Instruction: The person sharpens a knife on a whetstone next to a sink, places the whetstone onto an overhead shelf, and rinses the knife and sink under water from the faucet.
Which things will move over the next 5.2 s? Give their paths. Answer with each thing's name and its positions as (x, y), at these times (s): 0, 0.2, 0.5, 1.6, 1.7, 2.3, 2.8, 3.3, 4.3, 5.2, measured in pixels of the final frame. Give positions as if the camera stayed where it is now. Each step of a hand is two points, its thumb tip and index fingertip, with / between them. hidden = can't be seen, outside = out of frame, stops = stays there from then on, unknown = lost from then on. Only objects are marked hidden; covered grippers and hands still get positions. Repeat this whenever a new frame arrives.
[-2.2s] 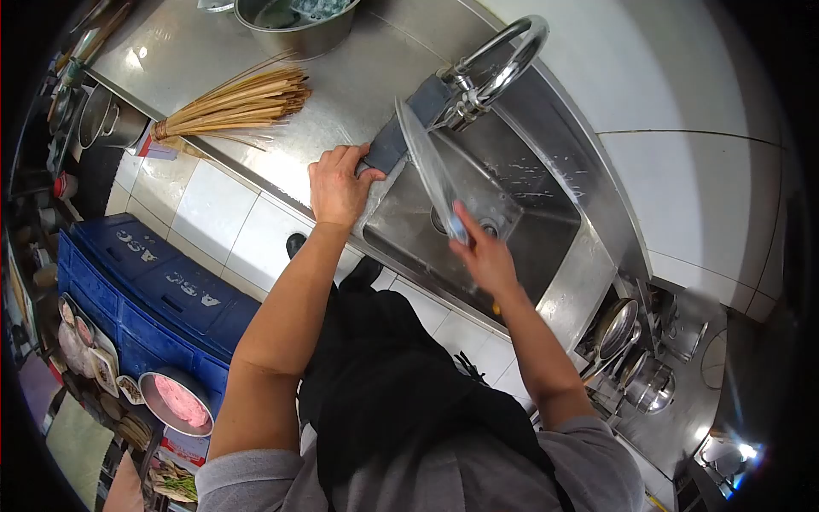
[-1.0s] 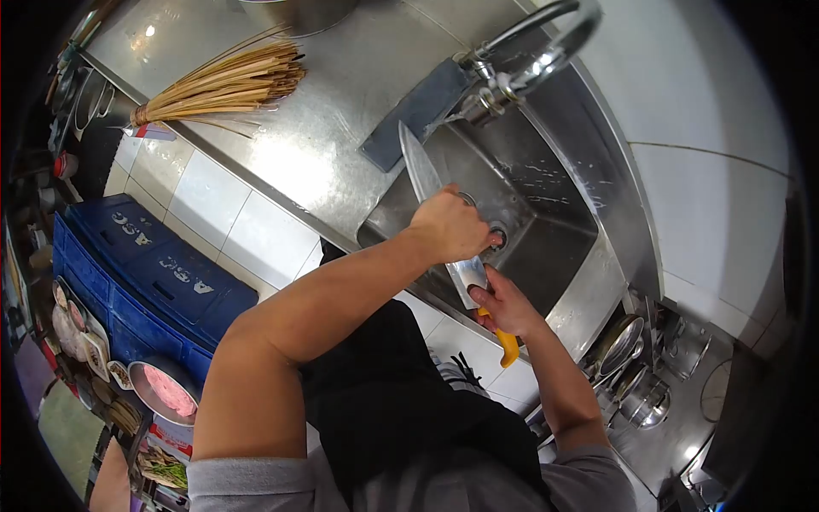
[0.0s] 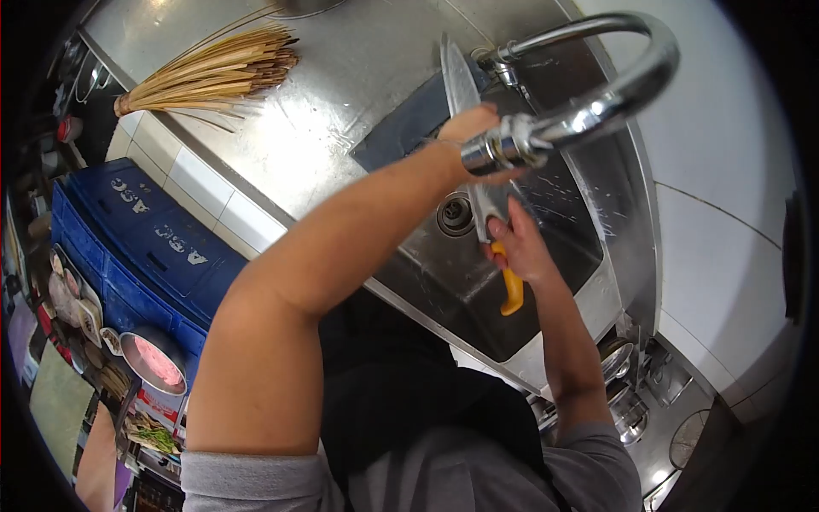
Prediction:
large knife with yellow handle: (484, 189) (460, 219) (444, 247) (479, 178) (480, 178) (429, 247) (473, 176) (473, 182) (465, 181) (434, 198)
left hand: (516, 191)/(501, 177) (528, 239)/(490, 232) (515, 274)/(469, 275) (526, 160)/(483, 152) (530, 165)/(486, 154) (489, 274)/(457, 274) (521, 164)/(481, 152) (519, 185)/(479, 174) (510, 193)/(471, 186) (437, 130)/(430, 65)
right hand: (483, 228)/(479, 218) (486, 275)/(482, 263) (474, 311)/(467, 296) (474, 200)/(470, 179) (476, 200)/(475, 178) (455, 313)/(449, 297) (469, 200)/(468, 180) (471, 211)/(467, 194) (468, 233)/(464, 213) (435, 242)/(445, 237)

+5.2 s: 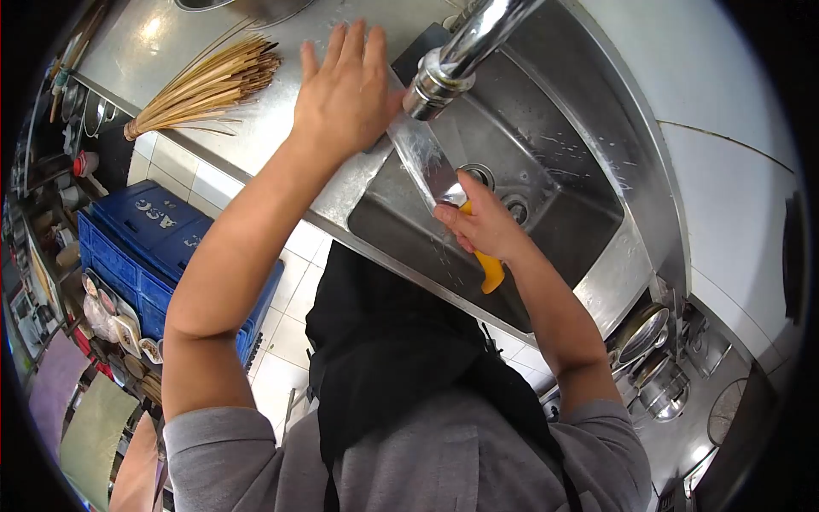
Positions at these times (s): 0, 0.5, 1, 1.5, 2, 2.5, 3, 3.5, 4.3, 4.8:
large knife with yellow handle: (425, 164) (419, 133) (402, 153) (423, 66) (425, 60) (423, 65) (378, 154) (406, 49) (413, 63) (431, 213)
left hand: (414, 97)/(394, 39) (413, 114)/(384, 43) (404, 156)/(359, 76) (401, 43)/outside outside (384, 29)/outside (387, 173)/(357, 108) (399, 46)/outside (399, 53)/(392, 5) (430, 229)/(404, 156)
right hand: (435, 208)/(446, 203) (431, 167)/(439, 163) (416, 213)/(425, 190) (424, 105)/(450, 85) (432, 111)/(456, 69) (434, 122)/(450, 75) (403, 222)/(402, 165) (428, 95)/(431, 86) (431, 107)/(433, 77) (462, 276)/(461, 233)

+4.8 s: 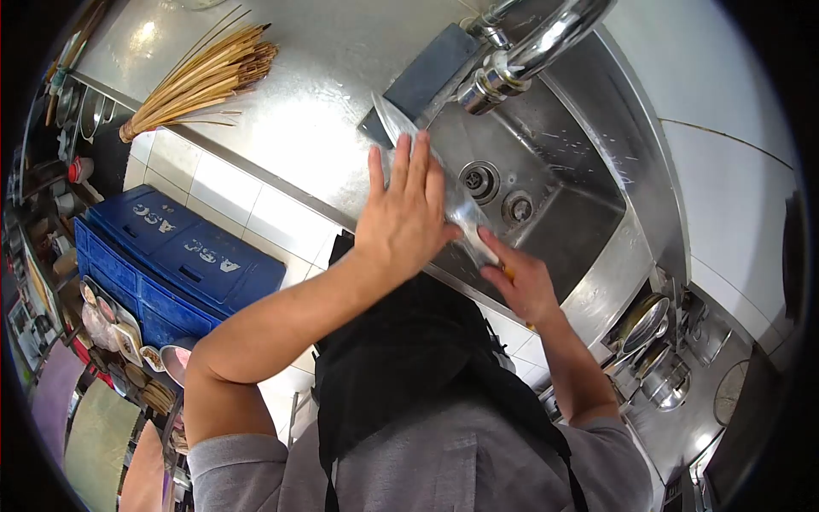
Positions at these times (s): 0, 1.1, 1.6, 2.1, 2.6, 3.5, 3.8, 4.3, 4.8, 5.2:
large knife with yellow handle: (453, 207) (453, 75) (424, 140) (442, 77) (421, 121) (430, 71) (438, 76) (425, 118) (454, 83) (463, 88)
dark gray rectangular whetstone: (420, 84) (420, 84) (420, 84) (420, 84) (420, 84) (403, 78) (418, 91) (439, 67) (422, 86) (425, 84)
left hand: (452, 223)/(428, 152) (455, 74)/(433, 17) (437, 150)/(403, 82) (451, 78)/(415, 14) (429, 174)/(418, 121) (376, 118)/(366, 71) (404, 142)/(385, 95) (436, 140)/(408, 86) (419, 123)/(396, 78) (424, 118)/(400, 75)
right hand: (482, 269)/(481, 227) (481, 136)/(484, 89) (449, 207)/(452, 161) (462, 139)/(466, 98) (442, 190)/(445, 145) (452, 123)/(453, 84) (468, 141)/(468, 94) (449, 176)/(450, 127) (474, 151)/(481, 103) (476, 151)/(488, 101)

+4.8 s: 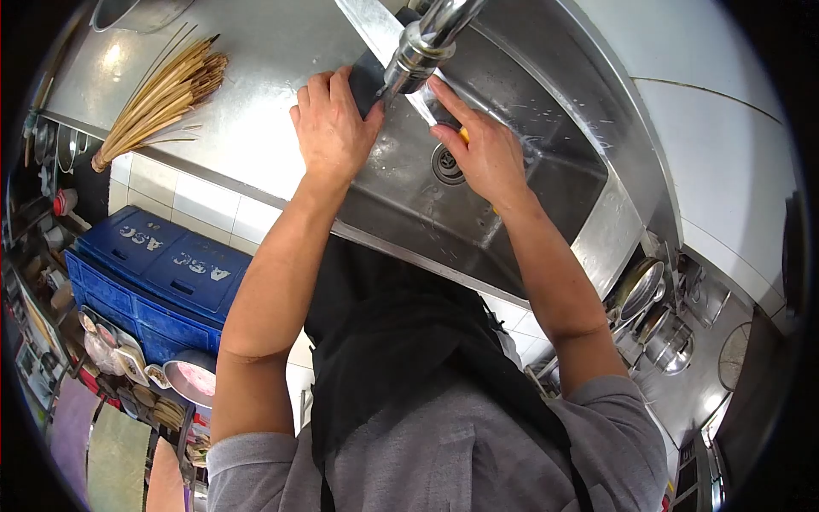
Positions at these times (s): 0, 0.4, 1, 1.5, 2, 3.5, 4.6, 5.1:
large knife with yellow handle: (403, 64) (412, 68) (404, 137) (403, 68) (431, 150) (434, 179) (390, 123) (395, 58)
dark gray rectangular whetstone: (374, 72) (377, 70) (375, 47) stops
left hand: (375, 109)/(345, 68) (380, 103)/(350, 64) (419, 152)/(382, 86) (411, 78)/(396, 20) (443, 185)/(411, 112) (452, 209)/(418, 140) (404, 139)/(374, 72) (407, 57)/outside
right hand: (433, 131)/(434, 80) (434, 130)/(440, 78) (433, 198)/(432, 146) (427, 123)/(430, 75) (462, 223)/(460, 170) (474, 254)/(471, 206) (418, 188)/(419, 136) (426, 110)/(428, 67)

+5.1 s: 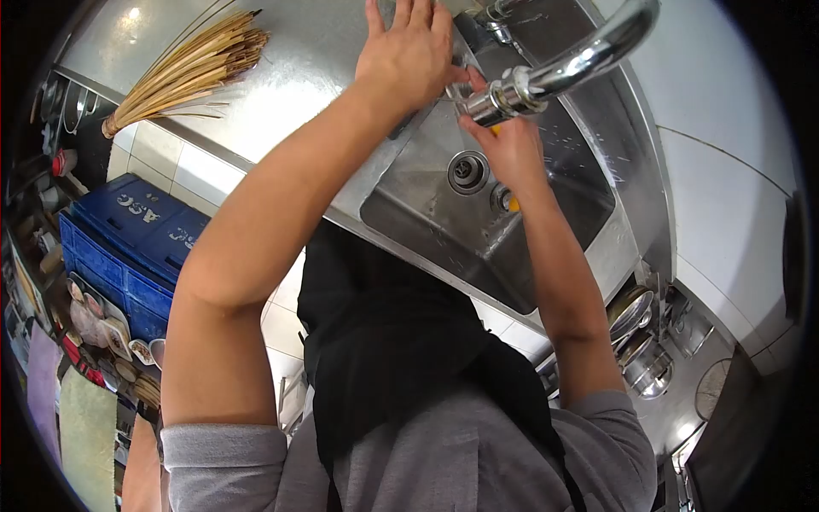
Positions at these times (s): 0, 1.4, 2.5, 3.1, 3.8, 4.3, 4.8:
large knife with yellow handle: (445, 70) (425, 89) (438, 56) (417, 178) (442, 196) (448, 213) (431, 226)
left hand: (458, 73)/(433, 5) (428, 100)/(408, 35) (411, 34)/outside (344, 162)/(340, 123) (392, 165)/(391, 133) (424, 191)/(404, 137) (425, 219)/(409, 145)
right hand: (465, 127)/(474, 84) (445, 151)/(447, 101) (463, 108)/(467, 69) (487, 216)/(494, 174) (480, 257)/(497, 214) (461, 286)/(471, 252) (445, 301)/(458, 271)

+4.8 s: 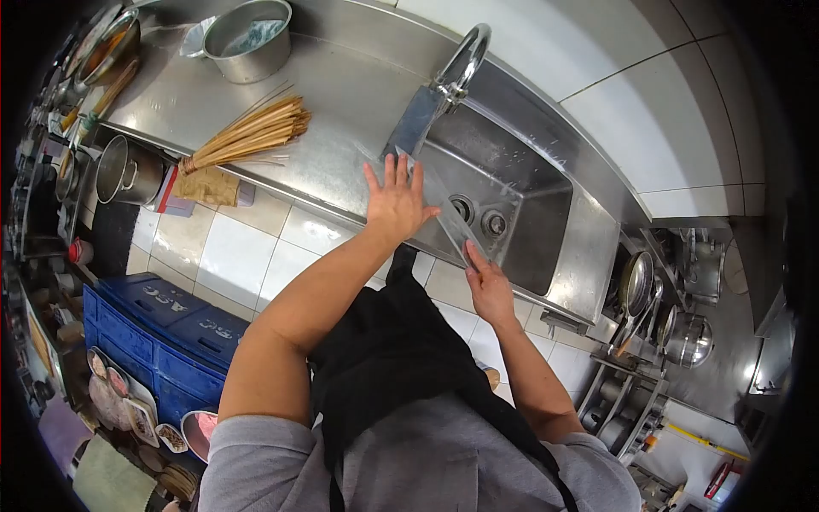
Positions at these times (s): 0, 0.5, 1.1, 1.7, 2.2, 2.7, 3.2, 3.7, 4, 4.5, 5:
large knife with yellow handle: (442, 211) (448, 189) (446, 177) (441, 176) (448, 188) (442, 172) (426, 162) (427, 160) (432, 190) (425, 158) (415, 119)
left hand: (437, 207)/(414, 163) (438, 185)/(417, 140) unknown
right hand: (469, 269)/(470, 241) (467, 243)/(466, 217) (467, 228)/(466, 202) (465, 234)/(465, 206) (469, 239)/(469, 212) (462, 223)/(461, 196) (448, 214)/(445, 188) (448, 210)/(447, 184) (455, 230)/(453, 203) (449, 203)/(447, 176) (438, 160)/(434, 138)

